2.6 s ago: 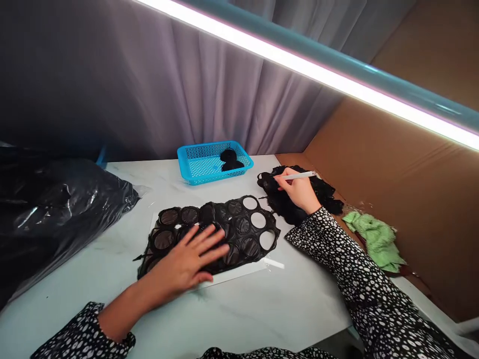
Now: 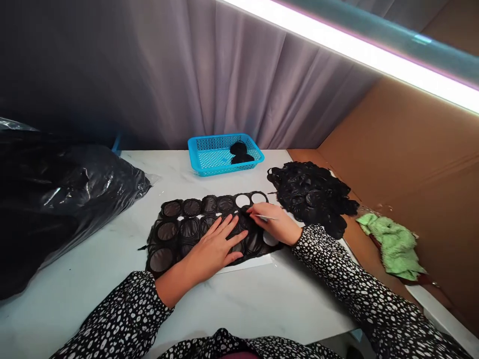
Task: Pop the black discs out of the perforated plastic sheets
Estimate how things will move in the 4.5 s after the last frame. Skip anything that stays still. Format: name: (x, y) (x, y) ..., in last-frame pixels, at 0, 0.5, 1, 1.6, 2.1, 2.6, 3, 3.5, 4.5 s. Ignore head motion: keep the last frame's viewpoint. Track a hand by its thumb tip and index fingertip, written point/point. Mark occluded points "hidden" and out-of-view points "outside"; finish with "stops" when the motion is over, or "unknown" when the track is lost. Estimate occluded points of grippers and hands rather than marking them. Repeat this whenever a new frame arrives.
white pen-shaped knife: (264, 217) (266, 213) (273, 202) (275, 241) (278, 243) (275, 242) (305, 216) (258, 243) (259, 212)
black disc: (245, 217) (245, 220) (258, 203) hidden hidden hidden hidden hidden hidden
black disc: (253, 242) (253, 242) (253, 242) (256, 251) (252, 251) (251, 250) (282, 214) hidden hidden
black disc: (235, 247) (235, 247) (235, 247) (235, 247) (235, 247) (235, 247) (235, 247) (233, 250) (242, 209)
right hand: (253, 213)/(252, 216) (249, 224)/(253, 227) (266, 203)/(264, 207) (259, 238)/(256, 242) (259, 249)/(266, 256) (256, 250)/(262, 258) (284, 216)/(281, 219) (236, 255)/(242, 262) (250, 208)/(248, 211)

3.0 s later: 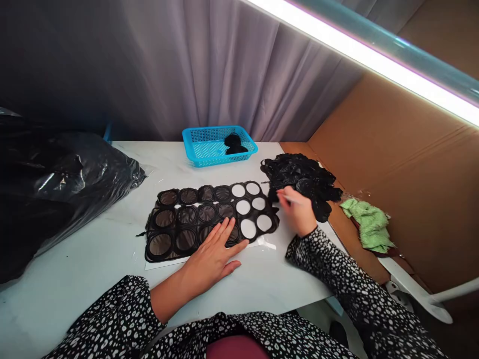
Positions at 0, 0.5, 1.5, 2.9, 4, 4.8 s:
white pen-shaped knife: (294, 200) (252, 225) (252, 198) (240, 206) (234, 186) (268, 162)
black disc: (231, 234) (228, 234) (236, 197) hidden hidden hidden
black disc: (222, 192) (222, 192) (222, 192) (222, 192) (216, 195) (252, 169)
left hand: (238, 261)/(249, 242) (223, 272)/(231, 248) (225, 254)/(227, 229) (218, 245)/(225, 224) (215, 223)/(216, 204) (214, 223)/(215, 204)
right hand: (276, 201)/(272, 204) (232, 237)/(237, 243) (244, 195)/(243, 198) (226, 215)/(231, 218) (219, 196)/(222, 199) (254, 165)/(255, 171)

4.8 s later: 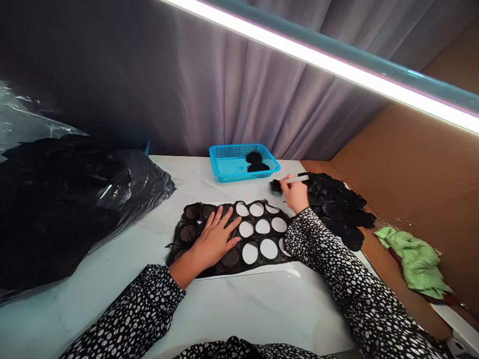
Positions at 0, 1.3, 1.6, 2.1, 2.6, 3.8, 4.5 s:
black perforated plastic sheet: (234, 237) hidden (231, 240) (230, 240) hidden (235, 239) (245, 233)
white pen-shaped knife: (295, 179) (237, 205) (227, 227) (236, 203) (236, 203) hidden (295, 191)
right hand: (279, 181)/(280, 187) (222, 216)/(224, 220) (221, 220)/(218, 222) (221, 214)/(223, 216) (221, 214)/(224, 217) unknown

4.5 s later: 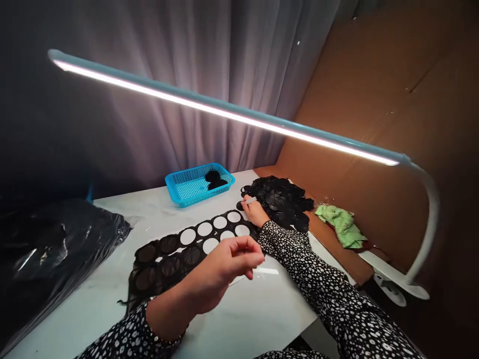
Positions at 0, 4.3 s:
black perforated plastic sheet: (193, 254) (186, 281)
white pen-shaped knife: (251, 200) (248, 247)
left hand: (263, 261)/(259, 263) (184, 286)/(184, 257)
right hand: (242, 201)/(244, 205) (235, 236)/(236, 233)

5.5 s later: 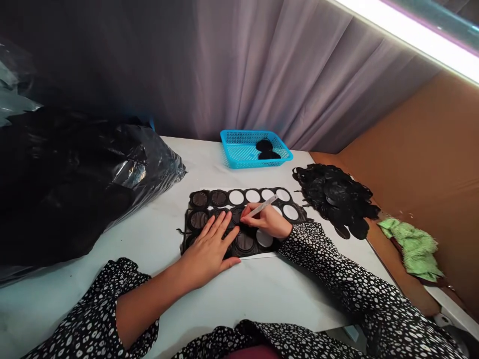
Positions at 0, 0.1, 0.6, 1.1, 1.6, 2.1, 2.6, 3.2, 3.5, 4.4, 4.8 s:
white pen-shaped knife: (260, 207) (259, 208) (266, 203) (284, 234) (270, 237) (268, 243) (382, 191) (339, 231) (336, 233) (353, 198) (315, 209)
black disc: (238, 215) (238, 216) (251, 198) hidden hidden hidden hidden hidden hidden hidden hidden
black disc: (245, 240) (245, 240) (245, 240) (246, 240) (242, 245) (240, 246) (355, 197) hidden hidden hidden hidden
right hand: (239, 221)/(245, 222) (240, 220)/(246, 221) (259, 197)/(256, 200) (260, 229)/(258, 234) (247, 247)/(257, 253) (244, 254)/(251, 259) (356, 187)/(360, 196) (311, 229)/(315, 234) (312, 233)/(316, 237) (331, 196)/(329, 200) (297, 214)/(299, 217)

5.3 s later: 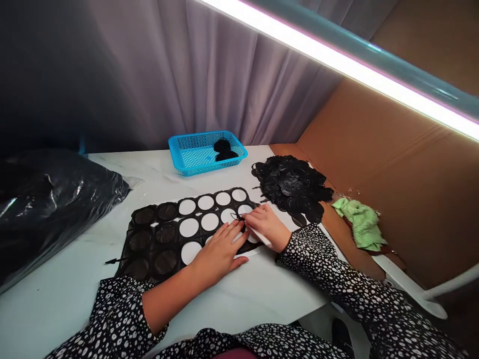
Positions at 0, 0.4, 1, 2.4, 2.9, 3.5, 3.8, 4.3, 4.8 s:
white pen-shaped knife: (259, 235) (284, 170) (256, 191) (275, 162) (239, 197) (239, 198) (235, 223) (275, 171) (249, 215)
left hand: (248, 257)/(252, 232) (247, 256)/(250, 233) (241, 228)/(240, 208) (237, 230)/(238, 208) (224, 234)/(222, 212) stops
right hand: (247, 224)/(244, 225) (272, 173)/(272, 176) (242, 200)/(243, 202) (263, 164)/(263, 168) (225, 205)/(230, 208) (225, 206)/(228, 208) (223, 212)/(222, 214) (257, 177)/(260, 182) (231, 226)/(238, 228)

